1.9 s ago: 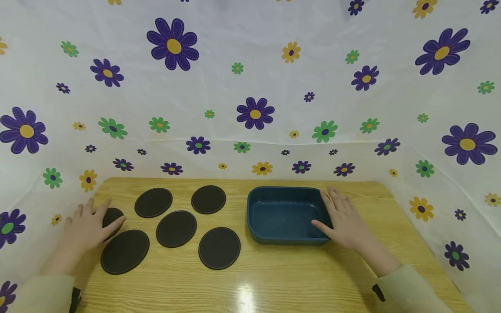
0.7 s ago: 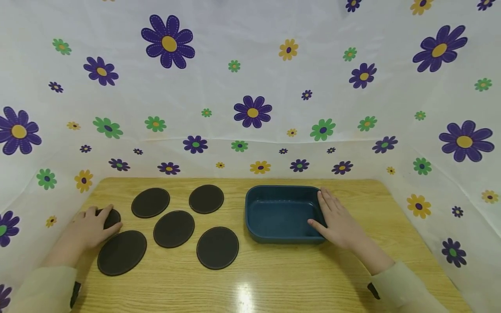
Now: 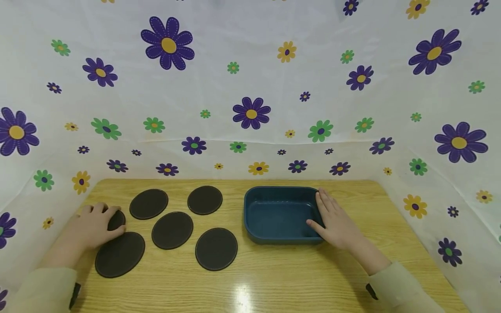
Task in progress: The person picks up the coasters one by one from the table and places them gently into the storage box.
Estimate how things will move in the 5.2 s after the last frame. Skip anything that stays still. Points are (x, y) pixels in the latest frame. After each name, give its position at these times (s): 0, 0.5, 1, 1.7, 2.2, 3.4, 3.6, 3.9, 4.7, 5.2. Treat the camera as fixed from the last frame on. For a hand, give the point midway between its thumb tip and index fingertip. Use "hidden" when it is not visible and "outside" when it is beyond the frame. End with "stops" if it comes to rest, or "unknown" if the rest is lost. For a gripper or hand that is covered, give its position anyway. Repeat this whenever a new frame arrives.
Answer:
round black coaster: (108, 223) (128, 216) (151, 212) (191, 206) (220, 208) (268, 215) (268, 216) stops
left hand: (128, 215) (149, 211) (170, 209) (209, 203) (236, 206) (285, 214) (285, 215) (285, 215) (270, 219) (250, 228)

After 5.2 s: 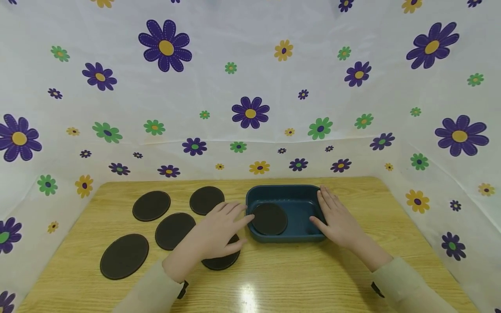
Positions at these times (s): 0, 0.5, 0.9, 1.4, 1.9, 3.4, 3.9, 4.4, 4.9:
round black coaster: (220, 250) (220, 250) (220, 250) (219, 248) (219, 247) (253, 213) (274, 211) (277, 214) (275, 216)
left hand: (252, 227) (237, 240) (239, 252) (237, 252) (235, 250) (266, 213) (286, 212) (290, 214) (286, 211)

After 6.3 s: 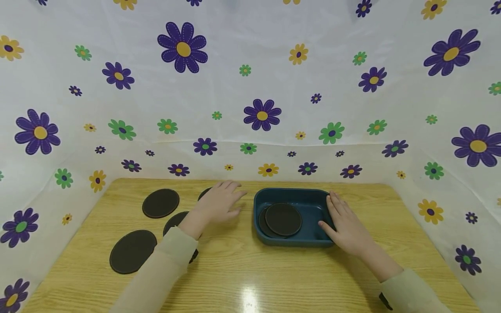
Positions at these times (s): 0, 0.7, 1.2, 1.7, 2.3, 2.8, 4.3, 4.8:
round black coaster: (214, 200) (214, 200) (214, 200) (216, 200) (217, 199) (227, 196) (283, 213) (283, 216)
left hand: (247, 198) (233, 196) (234, 200) (233, 200) (233, 201) (242, 197) (296, 214) (296, 216)

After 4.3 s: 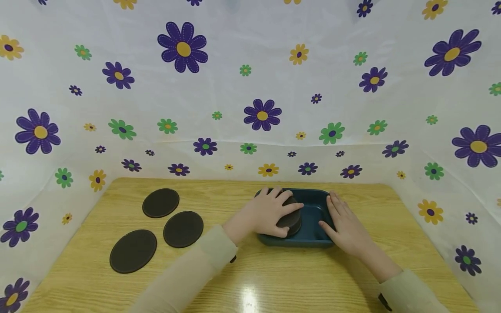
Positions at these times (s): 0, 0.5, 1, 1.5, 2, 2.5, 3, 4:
left hand: (296, 214) (296, 216) (291, 216) (286, 216) (271, 218) (255, 221) (235, 223) (204, 226)

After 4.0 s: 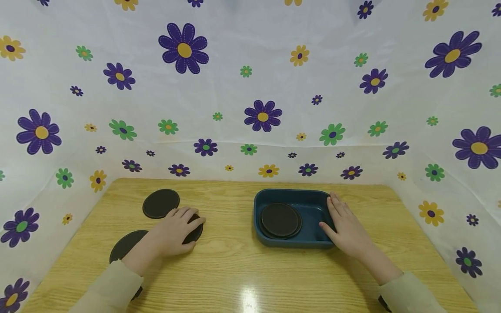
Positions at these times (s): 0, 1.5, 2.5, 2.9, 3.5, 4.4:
round black coaster: (183, 230) (187, 229) (215, 214) (235, 211) (257, 215) (283, 216)
left hand: (204, 227) (203, 228) (230, 215) (250, 212) (271, 217) (297, 218)

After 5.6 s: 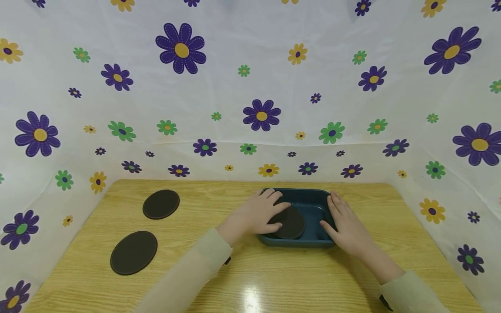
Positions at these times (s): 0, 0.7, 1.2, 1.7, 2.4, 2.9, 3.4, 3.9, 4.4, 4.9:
round black coaster: (161, 204) (161, 204) (161, 204) (161, 204) (161, 204) (161, 204) (163, 203) (163, 203) (165, 204) (172, 203)
left hand: (286, 213) (257, 205) (234, 204) (212, 204) (198, 203) (183, 201) (178, 202) (180, 203) (181, 204) (187, 202)

